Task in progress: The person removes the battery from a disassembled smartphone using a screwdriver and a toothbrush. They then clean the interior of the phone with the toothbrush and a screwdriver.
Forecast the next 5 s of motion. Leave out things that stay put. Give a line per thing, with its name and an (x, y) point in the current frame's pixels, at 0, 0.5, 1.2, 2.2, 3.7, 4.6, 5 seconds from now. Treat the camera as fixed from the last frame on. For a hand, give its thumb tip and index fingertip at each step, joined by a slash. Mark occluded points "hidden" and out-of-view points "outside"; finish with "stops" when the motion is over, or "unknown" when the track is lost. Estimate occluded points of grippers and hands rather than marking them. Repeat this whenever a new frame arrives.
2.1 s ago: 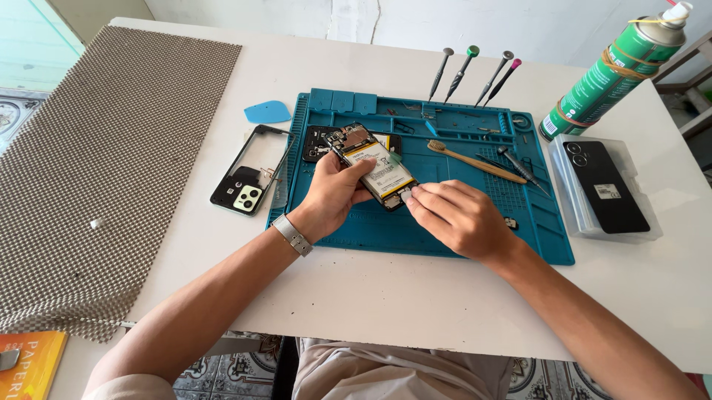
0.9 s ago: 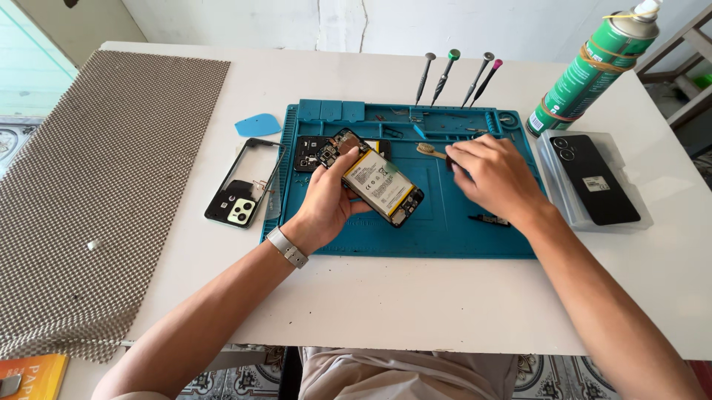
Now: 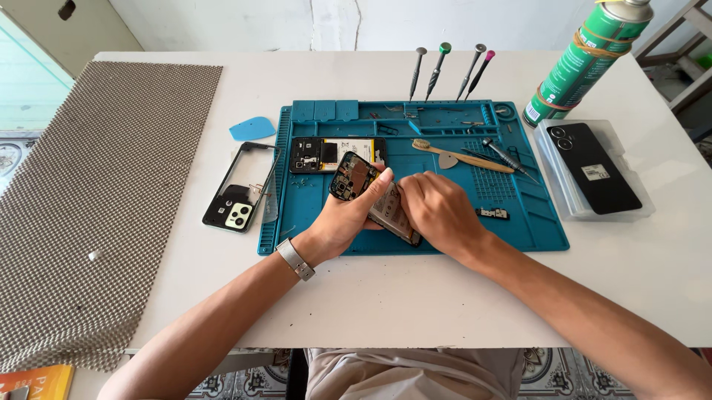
opened smartphone chassis with screen: (376, 199) (375, 197) (378, 200) (392, 220) (392, 221) (391, 213) (389, 213)
white phone battery with yellow edges: (389, 209) (401, 178) (474, 147) (426, 160) (416, 142) (414, 166) (429, 165)
left hand: (385, 177)/(391, 172) (371, 166)/(386, 172) (368, 183)/(348, 168) (392, 233)/(357, 168) (375, 262)/(378, 186) (381, 241)/(366, 180) (375, 240)/(366, 194)
right hand: (406, 190)/(409, 191) (427, 169)/(431, 167) (486, 121)/(480, 132) (445, 147)/(448, 149) (439, 152)/(429, 150) (432, 168)/(434, 165) (441, 160)/(452, 166)

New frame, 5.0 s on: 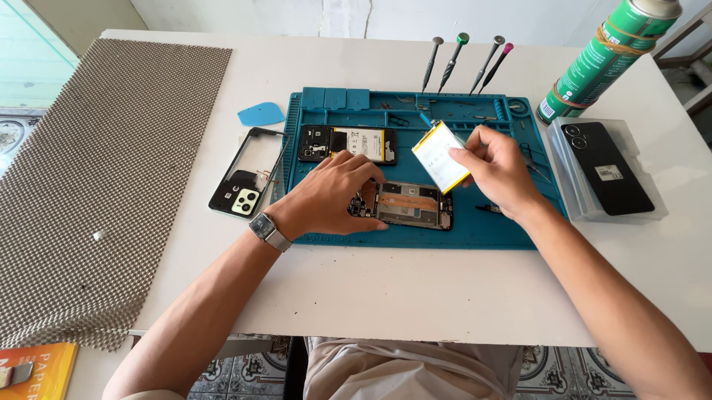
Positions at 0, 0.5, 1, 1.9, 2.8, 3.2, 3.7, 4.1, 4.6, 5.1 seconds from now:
opened smartphone chassis with screen: (400, 204) (401, 204) (401, 205) (398, 205) (382, 182) (388, 185) (381, 185) (374, 187) (380, 189) (381, 189)
bamboo toothbrush: (478, 154) (478, 154) (478, 154) (478, 154) (489, 155) (486, 156) (490, 116) (405, 173) (429, 159) (440, 164)
left hand: (385, 231)/(377, 184) (376, 230)/(369, 181) (378, 228)/(371, 202) (376, 230)/(373, 171) (356, 163)/(374, 115) (357, 150)/(397, 134) (331, 136)/(391, 133) (321, 134)/(401, 136) (387, 176)/(405, 161) (386, 176)/(403, 156)
right hand: (455, 153)/(466, 160) (458, 149)/(466, 158) (452, 155)/(465, 159) (480, 145)/(488, 156) (492, 161)/(495, 160) (490, 164)/(492, 160) (507, 128)/(518, 109) (424, 179)/(419, 170) (441, 168)/(440, 162) (449, 169)/(450, 155)

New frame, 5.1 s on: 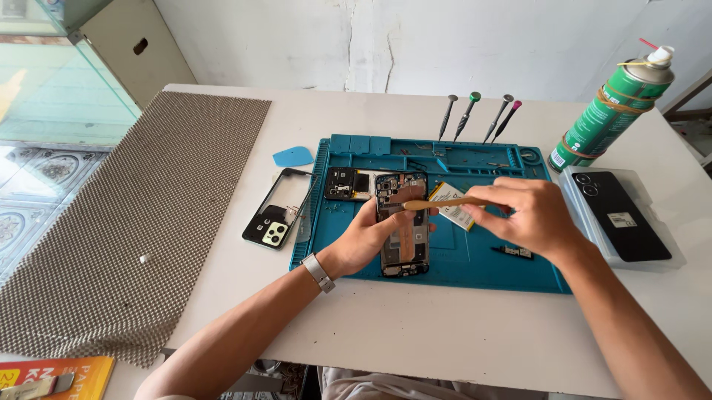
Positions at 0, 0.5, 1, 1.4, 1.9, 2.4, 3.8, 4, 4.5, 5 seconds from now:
bamboo toothbrush: (456, 202) (457, 204) (461, 202) (462, 201) (455, 198) (453, 206) (453, 212) (471, 211) (479, 204) (483, 193)
left hand: (407, 213)/(423, 194) (411, 213)/(429, 200) (408, 210)/(427, 190) (409, 211)/(429, 190) (415, 222)/(428, 204) (416, 225)/(415, 204) (417, 221)/(422, 205) (417, 220)/(418, 210) stops
right hand: (467, 208)/(467, 195) (461, 208)/(471, 200) (463, 207)/(469, 197) (467, 207)/(477, 196) (464, 208)/(467, 203) (460, 217)/(460, 212) (464, 221)/(463, 209) (481, 222)/(480, 212) (485, 212)/(489, 206) (487, 201)/(491, 196)

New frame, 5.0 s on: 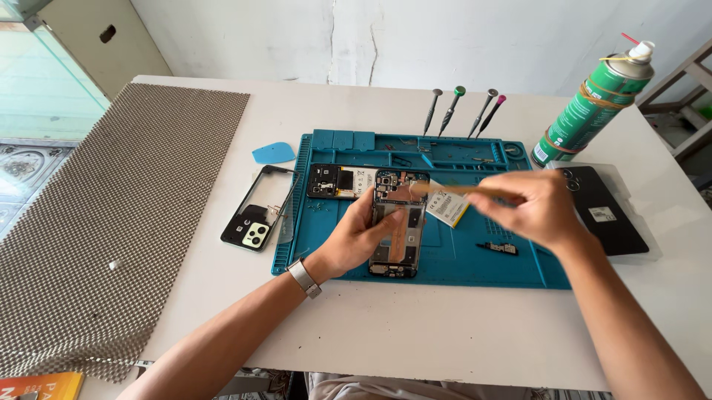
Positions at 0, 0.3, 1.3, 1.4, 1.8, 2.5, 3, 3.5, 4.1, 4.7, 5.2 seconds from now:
bamboo toothbrush: (465, 190) (450, 200) (448, 185) (461, 180) (461, 178) (436, 194) (436, 197) (432, 199) (452, 188) (451, 201) (436, 208)
right hand: (469, 198)/(473, 193) (462, 203)/(468, 194) (457, 193)/(467, 186) (467, 185)/(477, 178) (464, 186)/(471, 180) (445, 203)/(453, 195) (442, 206)/(452, 198) (434, 213)/(441, 207) (449, 199)/(458, 195) (457, 202)/(470, 208) (443, 203)/(475, 215)

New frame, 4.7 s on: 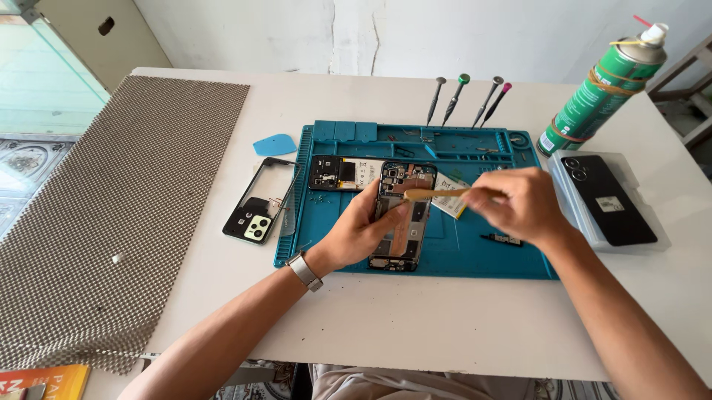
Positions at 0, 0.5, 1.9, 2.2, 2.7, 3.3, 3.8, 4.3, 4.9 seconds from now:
opened smartphone chassis with screen: (402, 217) (400, 217) (401, 218) (401, 218) (374, 191) (371, 188) (371, 188) (369, 186) (363, 181)
bamboo toothbrush: (457, 193) (442, 201) (437, 202) (475, 187) (434, 224) (427, 221) (428, 222) (429, 226) (438, 214)
left hand: (403, 211)/(410, 190) (401, 210)/(408, 191) (405, 211)/(415, 188) (406, 210)/(409, 198) (374, 179)/(374, 167) (367, 174)/(368, 163) (367, 173)/(368, 162) (366, 174)/(367, 160) (360, 169)/(359, 160)
right hand: (463, 195)/(477, 201) (450, 196)/(482, 209) (443, 200)/(464, 215) (477, 174)/(498, 191) (433, 215)/(465, 221) (427, 220)/(457, 225) (431, 219)/(462, 222) (430, 224)/(458, 224) (441, 211)/(465, 215)

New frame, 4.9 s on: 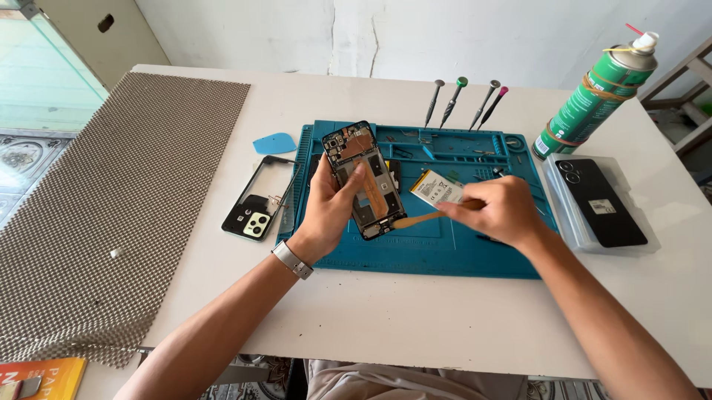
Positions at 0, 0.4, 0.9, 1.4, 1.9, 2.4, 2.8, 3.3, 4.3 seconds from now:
opened smartphone chassis with screen: (365, 180) (360, 183) (363, 186) (358, 180) (360, 181) (360, 178) (381, 186) (424, 168) (394, 188)
bamboo toothbrush: (438, 213) (421, 235) (418, 231) (439, 221) (451, 211) (476, 178) (435, 190) (489, 186) (426, 186)
left hand: (362, 168)/(361, 159) (352, 164)/(354, 162) (354, 166)/(358, 165) (347, 163)/(348, 159) (349, 164)/(350, 157) (351, 162)/(353, 156) (350, 162)/(378, 165) (354, 163)/(375, 192) (393, 222)/(362, 148)
right hand: (441, 210)/(464, 215) (426, 240)/(465, 234) (423, 234)/(466, 233) (446, 224)/(483, 225) (451, 215)/(490, 215) (480, 176)/(511, 189) (431, 223)/(444, 199) (472, 178)/(478, 199) (436, 203)/(443, 188)

